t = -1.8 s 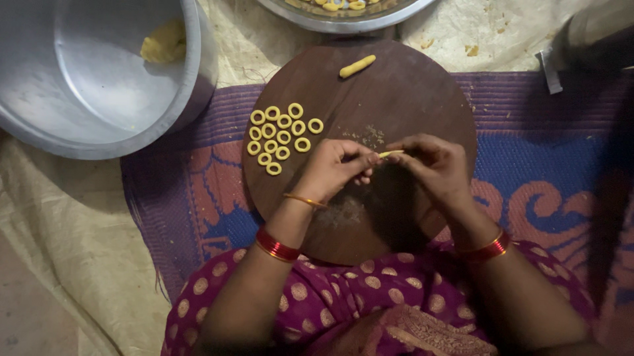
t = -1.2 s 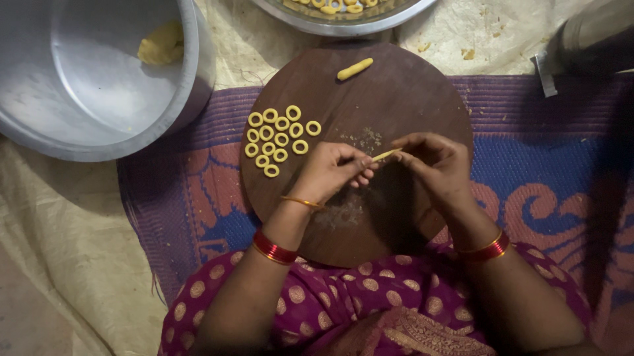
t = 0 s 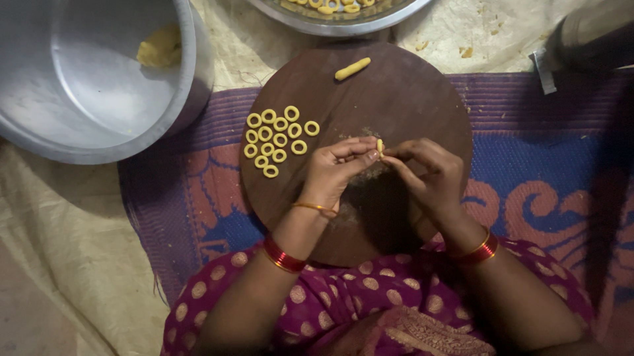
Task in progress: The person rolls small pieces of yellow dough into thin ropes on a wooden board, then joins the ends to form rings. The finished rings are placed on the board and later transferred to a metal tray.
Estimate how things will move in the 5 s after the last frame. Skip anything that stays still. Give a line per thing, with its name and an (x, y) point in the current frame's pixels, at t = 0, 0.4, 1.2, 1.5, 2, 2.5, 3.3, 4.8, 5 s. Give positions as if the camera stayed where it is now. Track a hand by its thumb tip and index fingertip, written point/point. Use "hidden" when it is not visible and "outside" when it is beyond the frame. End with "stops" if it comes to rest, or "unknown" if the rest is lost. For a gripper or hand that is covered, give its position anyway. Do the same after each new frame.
small yellow dough strip / ring: (380, 147) (379, 147) (383, 150) (384, 158) (374, 160) (378, 160) (382, 158) (300, 104) (279, 93)
left hand: (373, 157)/(376, 147) (373, 154)/(375, 143) (378, 156)/(380, 149) (376, 162)/(379, 156) (372, 159)/(378, 158) (376, 165)/(377, 162) (368, 152)/(376, 153) (301, 113)/(299, 108) (280, 98)/(275, 90)
right hand: (387, 158)/(392, 152) (388, 162)/(389, 152) (387, 160)/(394, 156) (387, 165)/(400, 152) (394, 161)/(394, 147) (396, 153)/(380, 153) (393, 159)/(390, 150) (403, 143)/(400, 127) (404, 142)/(401, 126)

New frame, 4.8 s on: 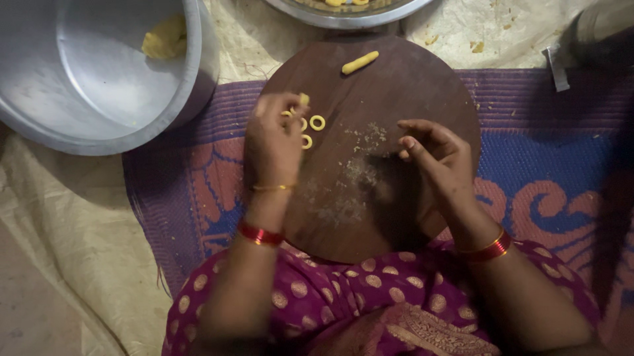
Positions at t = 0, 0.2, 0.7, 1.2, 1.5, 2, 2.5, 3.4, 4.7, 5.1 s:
small yellow dough strip / ring: (302, 101) (282, 89) (283, 92) (274, 103) stops
yellow dough log / rope: (360, 62) (360, 62) (360, 62) (360, 62) (359, 84) (379, 185) hidden hidden hidden (373, 191)
left hand: (304, 110)/(302, 105) (282, 94)/(278, 86) (279, 97)/(278, 92) (331, 84)/(324, 67) (352, 78)/(347, 71) (367, 168)/(374, 149) (335, 173)/(337, 146) (337, 170)/(335, 143) (346, 170)/(341, 146) (343, 174)/(342, 159)
right hand: (406, 141)/(403, 125) (406, 140)/(404, 124) (411, 138)/(407, 124) (420, 129)/(413, 123) (428, 127)/(422, 124) (386, 155)/(390, 131) (353, 111)/(375, 67) (341, 128)/(364, 78) (350, 88)/(368, 37) (382, 194)/(398, 148)

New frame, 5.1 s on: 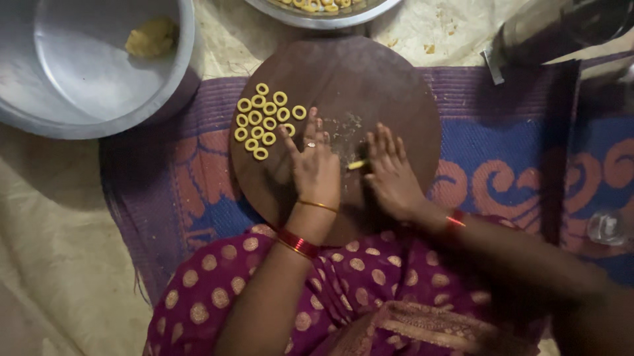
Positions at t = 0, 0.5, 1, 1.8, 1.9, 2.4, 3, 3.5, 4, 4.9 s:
yellow dough log / rope: (365, 162) (362, 112) (375, 146) (396, 151) (387, 136) (392, 157) (380, 158) (374, 131) (373, 145) (361, 127)
left hand: (331, 157)/(327, 145) (333, 157)/(329, 147) (334, 156)/(330, 134) (333, 151)/(330, 120) (318, 142)/(314, 110) (265, 171)/(238, 141) (231, 144)/(235, 143) (231, 141)/(244, 148) (238, 141)/(240, 145) (238, 142)/(240, 144)
right hand: (367, 174)/(379, 130) (339, 71)/(355, 23) (369, 128)/(375, 87) (347, 171)/(346, 130) (325, 136)/(330, 93) (344, 177)/(349, 134) (336, 192)/(338, 150) (307, 129)/(323, 79) (349, 141)/(353, 102) (348, 91)/(355, 49)

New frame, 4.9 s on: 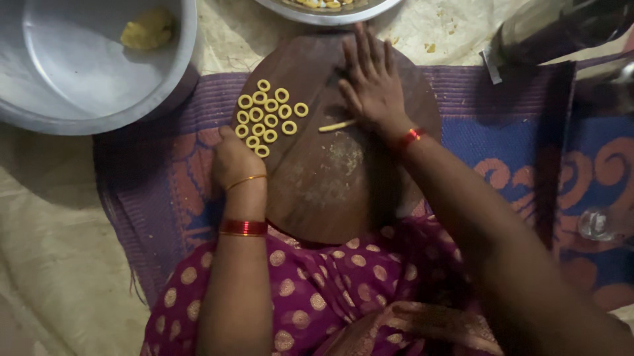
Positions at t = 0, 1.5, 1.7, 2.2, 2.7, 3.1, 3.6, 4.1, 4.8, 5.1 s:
yellow dough log / rope: (356, 122) (364, 159) (370, 161) (364, 122) (369, 164) (368, 126) (364, 169) (359, 152) (362, 136) (381, 165)
right hand: (343, 85)/(350, 44) (393, 155)/(398, 145) (409, 152)/(408, 139) (358, 83)/(369, 44) (374, 174)/(381, 132) (310, 99)/(321, 54) (372, 177)/(371, 144) (353, 146)/(359, 102) (362, 104)/(368, 63) (397, 166)/(405, 128)

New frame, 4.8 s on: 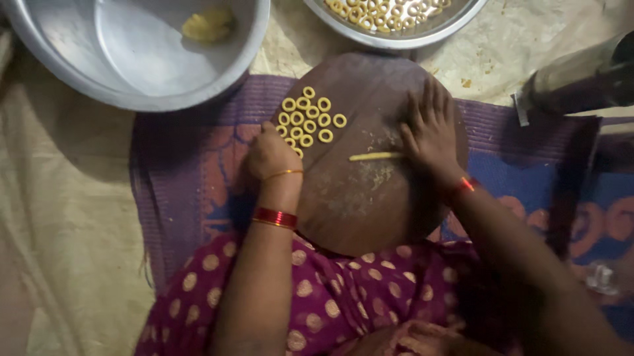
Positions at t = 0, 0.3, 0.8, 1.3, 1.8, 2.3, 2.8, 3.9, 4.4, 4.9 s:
yellow dough log / rope: (396, 154) (411, 185) (415, 139) (407, 171) (401, 176) (400, 148) (397, 184) (403, 150) (399, 167) (406, 180)
right hand: (401, 125)/(413, 87) (426, 188)/(440, 153) (382, 112)/(396, 70) (374, 176)/(382, 136) (368, 190)/(376, 148) (350, 111)/(367, 71) (338, 194)/(343, 153) (372, 126)/(378, 88) (406, 149)/(412, 114) (432, 177)/(444, 140)

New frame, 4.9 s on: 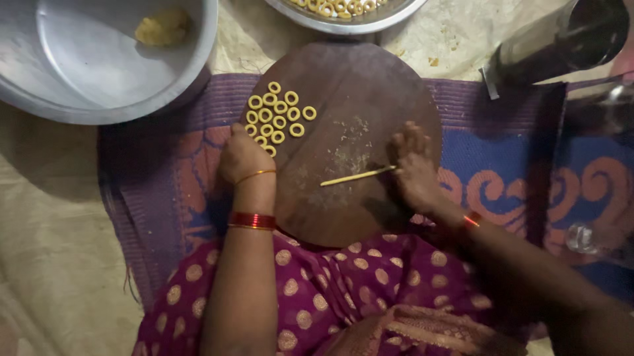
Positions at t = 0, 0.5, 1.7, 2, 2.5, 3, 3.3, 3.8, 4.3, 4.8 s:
yellow dough log / rope: (373, 173) (358, 136) (370, 180) (368, 156) (369, 180) (361, 157) (362, 187) (357, 173) (359, 164) (364, 191)
left hand: (242, 135)/(244, 136) (237, 135)/(240, 139) (237, 137)/(240, 137) (239, 135)/(241, 137) (231, 127)/(242, 136) (235, 131)/(240, 136) stops
right hand: (398, 167)/(405, 130) (363, 91)/(368, 54) (356, 203)/(357, 160) (327, 146)/(331, 105) (340, 211)/(342, 167) (299, 149)/(309, 102) (319, 225)/(318, 181) (290, 193)/(290, 149) (284, 175)/(286, 133) (329, 217)/(329, 180)

